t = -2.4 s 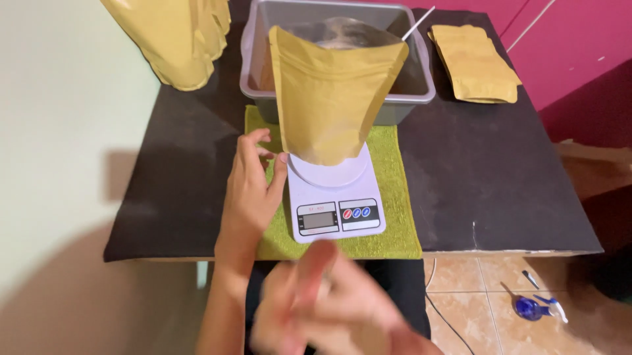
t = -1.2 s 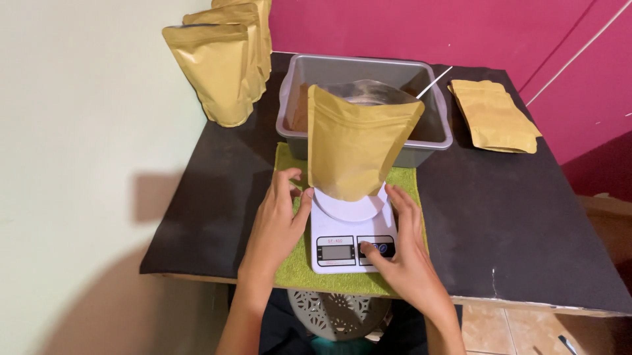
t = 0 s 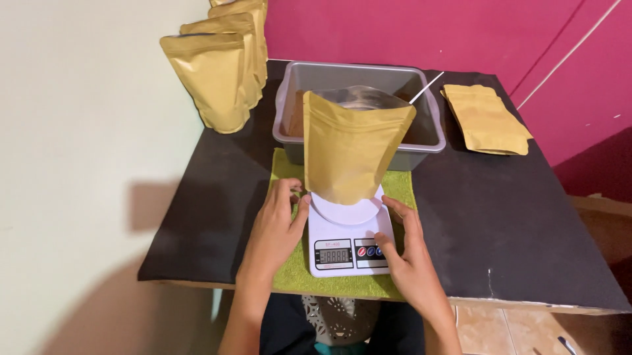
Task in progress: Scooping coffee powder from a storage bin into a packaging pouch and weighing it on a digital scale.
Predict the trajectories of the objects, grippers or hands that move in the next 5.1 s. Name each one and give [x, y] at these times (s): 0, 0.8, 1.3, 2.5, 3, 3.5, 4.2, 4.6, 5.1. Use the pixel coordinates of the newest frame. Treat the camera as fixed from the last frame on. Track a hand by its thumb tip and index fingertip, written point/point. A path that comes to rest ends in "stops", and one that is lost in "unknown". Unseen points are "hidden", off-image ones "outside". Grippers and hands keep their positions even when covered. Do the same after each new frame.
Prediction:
yellow kraft stand-up pouch: [352, 146] [352, 146] [352, 146] [352, 146] [352, 146] [352, 146] [352, 146] [366, 159] [315, 111]
left hand: [309, 198]/[300, 191] [309, 199]/[301, 193] [310, 199]/[301, 195] [312, 201]/[304, 192] [308, 203]/[301, 195] [311, 201]/[305, 193] [316, 196]/[307, 165] [349, 191]/[330, 167] [281, 115]/[311, 109]
right hand: [380, 235]/[384, 200] [379, 234]/[384, 201] [399, 222]/[397, 190] [434, 191]/[425, 179] [430, 184]/[422, 180] [428, 169]/[426, 159] [387, 213]/[396, 178] [390, 203]/[389, 201] [360, 147]/[355, 158]

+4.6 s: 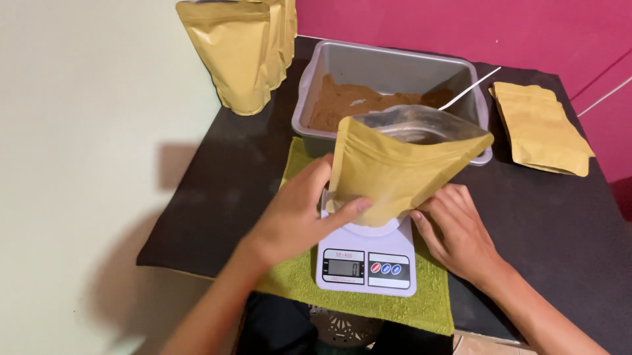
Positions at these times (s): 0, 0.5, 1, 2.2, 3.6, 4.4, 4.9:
yellow kraft stand-up pouch: [393, 168] [339, 102] [315, 97] [320, 126] [321, 131] stops
white plastic spoon: [464, 93] [464, 93] [464, 93] [464, 93] [405, 109] [402, 118] [412, 95]
left hand: [368, 203]/[349, 169] [300, 104]/[335, 99] [308, 88]/[321, 63] [329, 142]/[328, 130] [336, 142]/[340, 115] stops
right hand: [413, 215]/[412, 212] [387, 150]/[379, 162] [368, 181]/[361, 179] [431, 155]/[415, 142] [428, 117]/[426, 106] [426, 128]/[428, 123] [448, 86]/[449, 84]

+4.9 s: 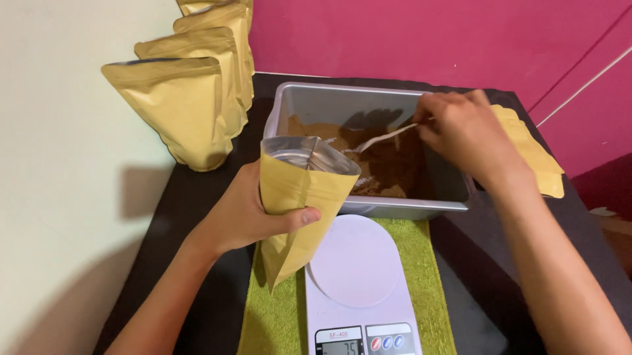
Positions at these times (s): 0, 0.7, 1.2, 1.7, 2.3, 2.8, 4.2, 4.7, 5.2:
yellow kraft stand-up pouch: [299, 205] [299, 204] [299, 204] [298, 205] [301, 206] [301, 205] [283, 219] [294, 214] [283, 208]
white plastic spoon: [387, 136] [397, 155] [392, 154] [396, 153] [386, 137] [411, 134] [432, 157] [440, 165] [367, 164]
left hand: [317, 215]/[316, 172] [316, 215]/[315, 180] [316, 216]/[316, 178] [316, 216]/[314, 178] [318, 218]/[317, 179] [318, 218]/[318, 177] [311, 245]/[238, 102] [318, 235]/[310, 141] [314, 196]/[302, 150]
right hand: [424, 126]/[424, 123] [423, 134]/[421, 139] [408, 164]/[416, 169] [410, 163]/[419, 169] [419, 139]/[410, 131] [447, 125]/[419, 126] [447, 153]/[445, 155] [453, 149]/[447, 161] [386, 156]/[373, 157]

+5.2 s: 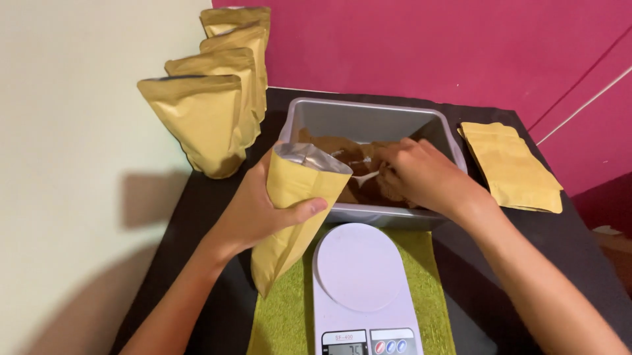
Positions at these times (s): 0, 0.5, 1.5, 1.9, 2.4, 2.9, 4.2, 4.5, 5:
yellow kraft stand-up pouch: [296, 213] [294, 210] [297, 210] [302, 212] [305, 212] stops
white plastic spoon: [373, 176] [341, 141] [355, 166] [358, 174] [389, 148] [394, 143] [402, 135] [388, 154] [422, 104]
left hand: [325, 203]/[314, 161] [320, 199]/[302, 153] [322, 200]/[303, 147] [331, 204]/[305, 152] [339, 207]/[308, 153] [343, 210]/[310, 153] [349, 211]/[311, 166] [351, 212]/[312, 165] [346, 209]/[308, 162]
right hand: [390, 168]/[379, 169] [371, 156]/[343, 142] [365, 162]/[342, 147] [366, 164]/[357, 172] [404, 143]/[393, 134] [411, 138]/[400, 140] [430, 133]/[420, 128] [411, 155]/[401, 151] [457, 113]/[442, 100]

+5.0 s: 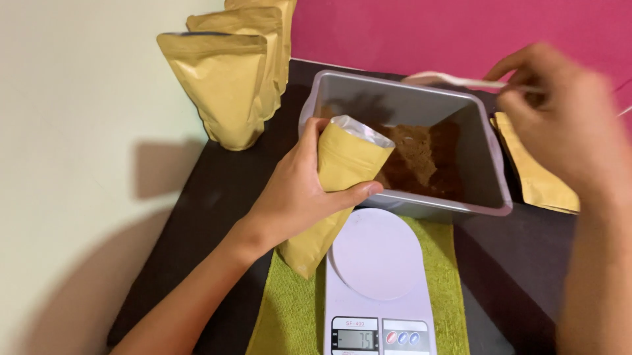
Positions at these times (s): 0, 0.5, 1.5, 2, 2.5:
white plastic spoon: [469, 83] [391, 159] [430, 117] [443, 107] [401, 145]
right hand: [509, 96]/[494, 80] [400, 156]/[381, 157] [467, 110]/[445, 110] [489, 96]/[465, 103] [430, 142]/[401, 147]

